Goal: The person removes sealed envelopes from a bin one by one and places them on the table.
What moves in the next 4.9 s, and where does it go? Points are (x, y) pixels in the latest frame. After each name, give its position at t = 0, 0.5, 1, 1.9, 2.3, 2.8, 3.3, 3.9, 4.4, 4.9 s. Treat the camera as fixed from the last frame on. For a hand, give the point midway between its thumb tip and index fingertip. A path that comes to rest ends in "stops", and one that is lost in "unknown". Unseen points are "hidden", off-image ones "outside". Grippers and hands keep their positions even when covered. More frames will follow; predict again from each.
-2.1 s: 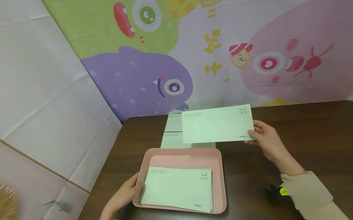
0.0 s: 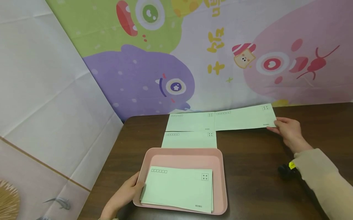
right hand: (268, 119) (268, 119) (266, 119) (265, 121) (265, 122) (262, 122) (262, 122) (263, 122) (254, 123) (229, 133)

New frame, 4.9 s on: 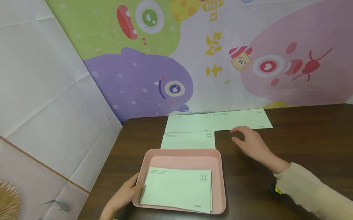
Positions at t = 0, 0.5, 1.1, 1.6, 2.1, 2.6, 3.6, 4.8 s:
right hand: (227, 134) (210, 153) (201, 174) (202, 180) (202, 181) (203, 181) (203, 179) (199, 169)

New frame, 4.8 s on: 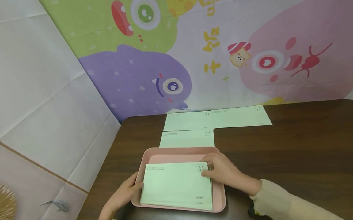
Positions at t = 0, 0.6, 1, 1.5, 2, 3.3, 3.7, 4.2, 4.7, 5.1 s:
pale green envelope: (177, 182) (178, 175) (179, 172) (185, 173) (192, 162) (224, 133) (234, 129) (246, 127) (250, 133) (248, 137)
right hand: (198, 167) (200, 157) (203, 154) (207, 147) (216, 139) (250, 122) (260, 119) (271, 117) (273, 123) (270, 126)

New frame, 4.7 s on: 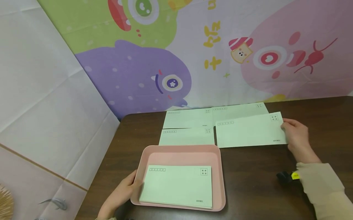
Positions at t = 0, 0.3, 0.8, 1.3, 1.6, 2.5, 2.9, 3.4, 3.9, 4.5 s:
pale green envelope: (251, 131) (249, 135) (247, 136) stops
right hand: (274, 121) (272, 124) (269, 125) (270, 127) (270, 128) (270, 131) (270, 123) (242, 125) (223, 141) (208, 163)

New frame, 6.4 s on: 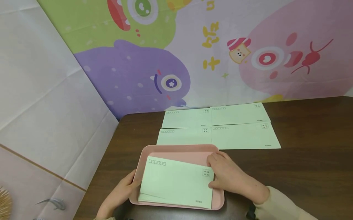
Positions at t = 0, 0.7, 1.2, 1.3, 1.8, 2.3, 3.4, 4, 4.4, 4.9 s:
pale green envelope: (178, 182) (177, 181) (177, 179) (176, 177) (179, 168) (184, 164) (187, 157) (199, 154) (215, 150) (240, 144)
right hand: (207, 173) (207, 173) (204, 170) (205, 168) (207, 153) (211, 149) (214, 145) (226, 143) (241, 138) (266, 136)

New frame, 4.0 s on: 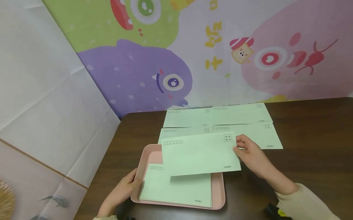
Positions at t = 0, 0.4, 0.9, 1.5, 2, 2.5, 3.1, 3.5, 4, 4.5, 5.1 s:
pale green envelope: (200, 154) (216, 150) (242, 144) (268, 153) (260, 163) (259, 166) stops
right hand: (228, 143) (243, 138) (268, 136) (294, 142) (283, 152) (284, 156) (283, 157) (281, 158) (249, 161) (208, 175) (200, 170)

